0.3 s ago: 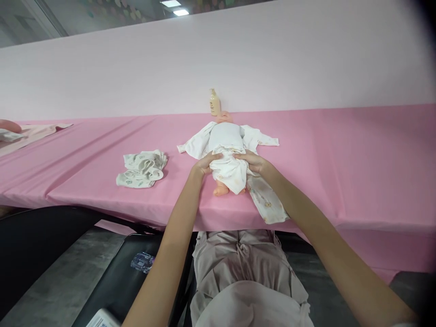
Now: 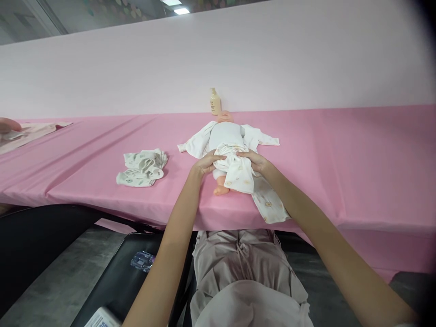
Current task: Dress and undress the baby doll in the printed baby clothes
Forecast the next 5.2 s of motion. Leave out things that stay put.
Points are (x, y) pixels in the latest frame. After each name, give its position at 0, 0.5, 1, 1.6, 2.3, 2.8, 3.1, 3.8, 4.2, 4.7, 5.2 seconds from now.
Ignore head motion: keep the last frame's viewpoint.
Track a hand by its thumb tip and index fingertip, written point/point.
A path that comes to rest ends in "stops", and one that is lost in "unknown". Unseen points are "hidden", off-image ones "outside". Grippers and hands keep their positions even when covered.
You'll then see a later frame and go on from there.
printed baby pants: (243, 178) (243, 178) (242, 177) (240, 175) (241, 173) (240, 173) (240, 173) (241, 172) stops
left hand: (228, 161)/(231, 150) (221, 160)/(231, 149) (228, 163)/(232, 151) (229, 156)/(232, 144) (227, 160)/(230, 150) (225, 157)/(231, 146) (224, 157)/(232, 148) (226, 150)/(232, 150) (225, 157)/(227, 145) (228, 153)/(231, 147) (229, 159)/(231, 147)
right hand: (234, 156)/(231, 151) (232, 155)/(232, 149) (231, 151)/(230, 147) (233, 160)/(229, 150) (234, 147)/(233, 144) (231, 163)/(226, 148) (230, 163)/(227, 150) (232, 156)/(228, 147) (235, 161)/(229, 148) (236, 155)/(232, 144) (233, 153)/(230, 145)

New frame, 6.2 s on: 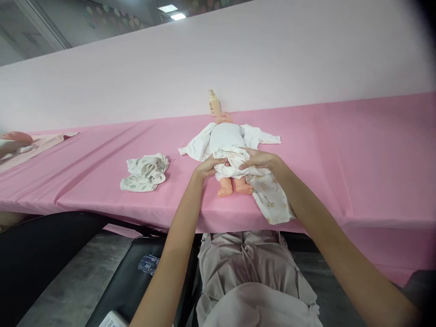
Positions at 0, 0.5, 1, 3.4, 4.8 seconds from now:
left hand: (229, 162)/(231, 156) (228, 165)/(231, 152) (208, 146)/(209, 141) unknown
right hand: (240, 169)/(229, 153) (241, 158)/(230, 151) (250, 155)/(246, 154) (212, 153)/(201, 152) (216, 170)/(206, 144)

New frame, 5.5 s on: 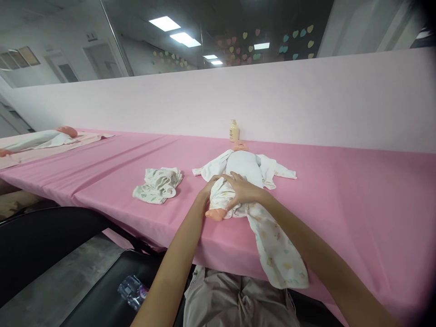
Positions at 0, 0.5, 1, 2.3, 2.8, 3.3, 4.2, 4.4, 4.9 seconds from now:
right hand: (225, 214)/(220, 175) (228, 215)/(225, 172) (239, 178)/(234, 177) (239, 182)/(236, 182) (242, 175)/(242, 174) (244, 173)/(244, 176) (245, 176)/(246, 174) (245, 179)/(242, 175) (243, 180)/(243, 176)

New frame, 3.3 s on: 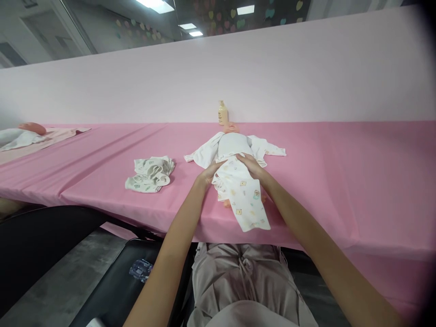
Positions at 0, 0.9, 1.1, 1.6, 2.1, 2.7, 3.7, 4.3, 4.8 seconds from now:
printed baby pants: (240, 189) (245, 189) (245, 191) (242, 186) (236, 186) (238, 184) (237, 181) stops
left hand: (229, 163)/(233, 162) (231, 167)/(226, 171) (234, 164)/(232, 168) (231, 162)/(237, 162) (229, 160)/(236, 159) (232, 164)/(237, 162) (229, 168)/(236, 162) (231, 162)/(236, 163) (230, 171)/(237, 162)
right hand: (235, 154)/(235, 157) (236, 157)/(237, 155) (236, 159)/(233, 157) (234, 161)/(234, 157) (232, 174)/(229, 164) (233, 161)/(232, 158) unknown

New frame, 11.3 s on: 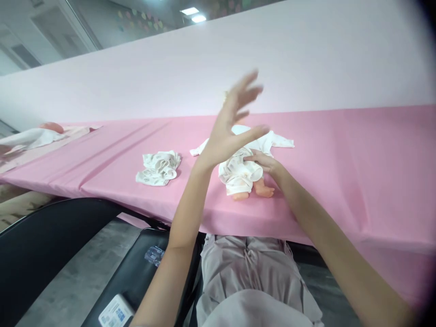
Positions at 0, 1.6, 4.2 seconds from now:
left hand: (257, 138)/(248, 100) (235, 158)/(239, 143) unknown

